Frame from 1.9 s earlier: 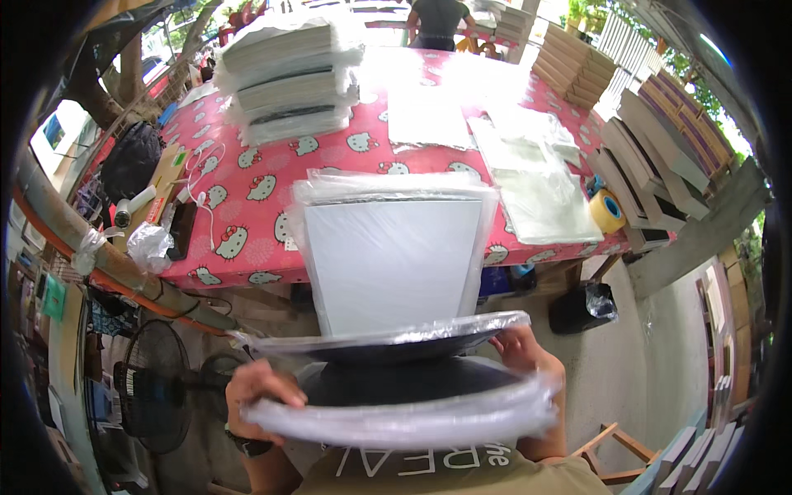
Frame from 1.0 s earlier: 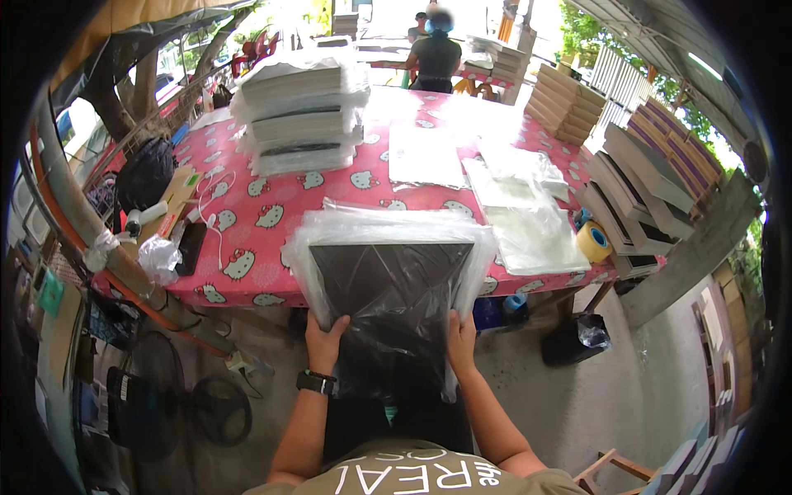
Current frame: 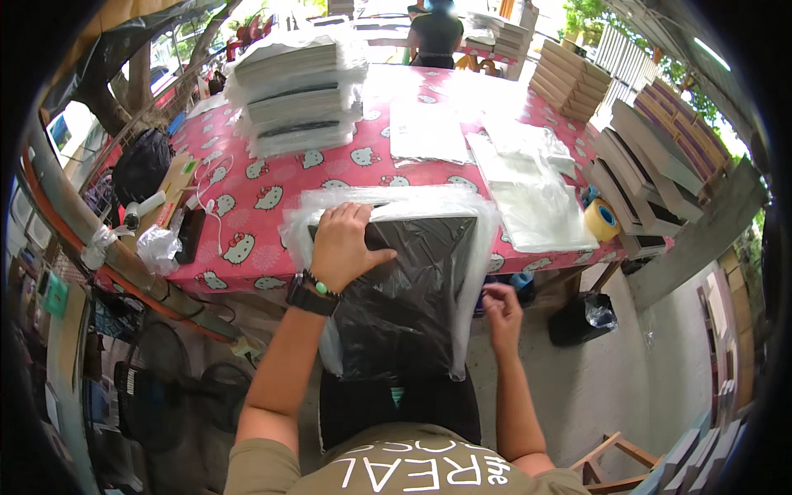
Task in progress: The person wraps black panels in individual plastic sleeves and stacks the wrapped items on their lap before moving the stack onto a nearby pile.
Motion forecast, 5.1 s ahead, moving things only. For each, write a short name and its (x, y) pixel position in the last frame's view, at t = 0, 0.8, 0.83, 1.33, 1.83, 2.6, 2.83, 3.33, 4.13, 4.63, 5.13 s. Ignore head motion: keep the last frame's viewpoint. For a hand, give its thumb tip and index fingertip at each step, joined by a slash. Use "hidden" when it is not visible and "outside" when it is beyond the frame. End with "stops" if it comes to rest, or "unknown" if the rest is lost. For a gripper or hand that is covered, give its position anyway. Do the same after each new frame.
stack of plastic-wrapped black panels: (396, 287) (396, 347) (397, 351) (395, 440) (395, 440) (395, 440) (395, 440) (395, 440) (395, 440) (399, 425) (398, 394)
black panel in a plastic sleeve: hidden hidden hidden (401, 330) (397, 291) (399, 343) (398, 345) (395, 316) (399, 346) (407, 406) hidden
left hand: (390, 253)/(371, 209) (280, 355)/(291, 270) (260, 338)/(279, 265) (298, 349)/(299, 320) (311, 313)/(317, 312) (303, 358)/(322, 311) (301, 348)/(303, 341) (276, 286)/(295, 262) (333, 344)/(330, 339) (332, 367)/(330, 365) (347, 374)/(344, 359)
right hand: (486, 299)/(490, 288) (532, 300)/(517, 307) (532, 300)/(519, 308) (537, 264)/(517, 259) (464, 329)/(465, 325) (511, 338)/(503, 312) (524, 354)/(504, 331) (510, 310)/(517, 277) (456, 344)/(460, 342) (452, 364)/(451, 358) (448, 366)/(448, 362)

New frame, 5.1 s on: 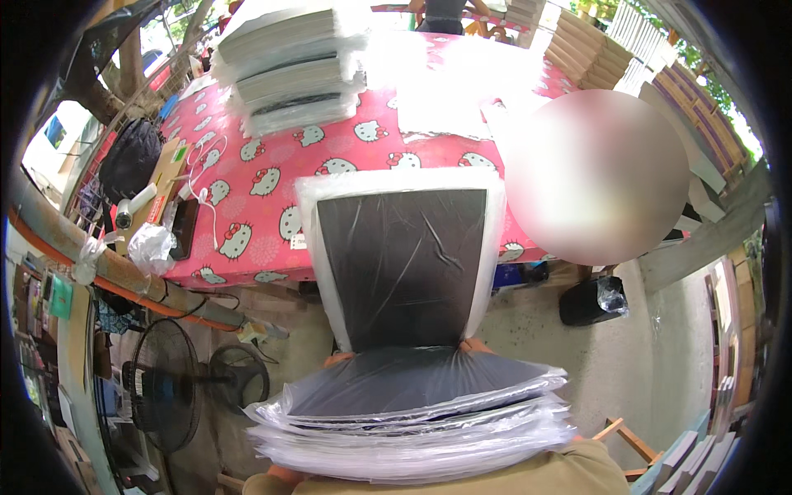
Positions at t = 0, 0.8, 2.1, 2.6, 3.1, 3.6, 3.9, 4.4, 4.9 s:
stack of plastic-wrapped black panels: (408, 396) (404, 279) (410, 334) (407, 167) (391, 210) (405, 103) (369, 90) (384, 128) outside
left hand: (356, 365)/(353, 349) (362, 360)/(350, 352) (338, 330)/(321, 291) (199, 98)/(236, 75) (273, 100)/(264, 98) (273, 121)/(248, 108) (218, 140)/(237, 129) (313, 205)/(304, 178) outside
right hand: (459, 354)/(459, 349) (448, 358)/(454, 339) (481, 318)/(486, 274) (587, 80)/(554, 55) (493, 86)/(499, 89) (458, 113)/(474, 94) (444, 82)/(448, 67) (439, 223)/(441, 205) (566, 70)/(574, 40)

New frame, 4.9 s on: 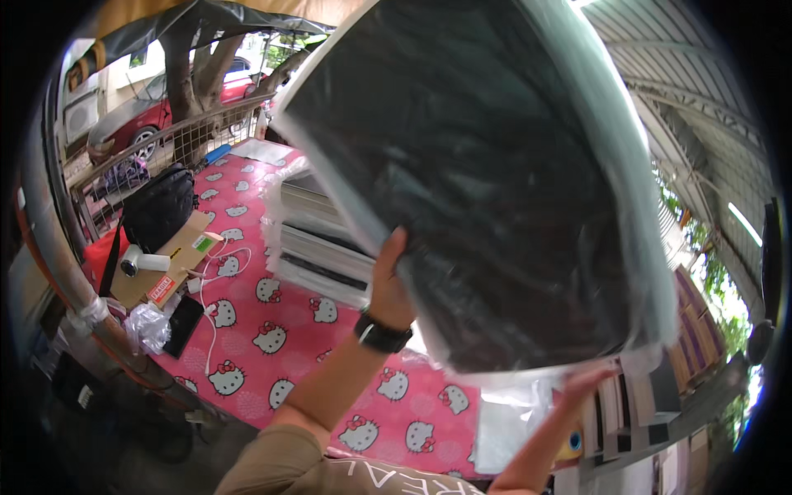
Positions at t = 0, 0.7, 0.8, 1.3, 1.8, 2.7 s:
stack of plastic-wrapped black panels: (489, 186) (367, 126) (356, 160) (348, 164) stops
small pack of clear plastic sleeves: (439, 309) (439, 309) (439, 309) (439, 309) (450, 318) (542, 319)
pile of large clear plastic sleeves: (510, 427) (510, 427) (510, 427) (510, 427) (522, 389) (532, 407)
left hand: (395, 229)/(441, 216) (304, 94)/(311, 101) (292, 130)/(295, 133) (252, 162)/(241, 152) (424, 325)/(404, 296) (514, 312)/(510, 301)
right hand: (559, 351)/(581, 325) (443, 150)/(439, 151) (420, 167)/(412, 171) (406, 305)/(410, 298) (480, 410)/(499, 396) (513, 437)/(513, 430)

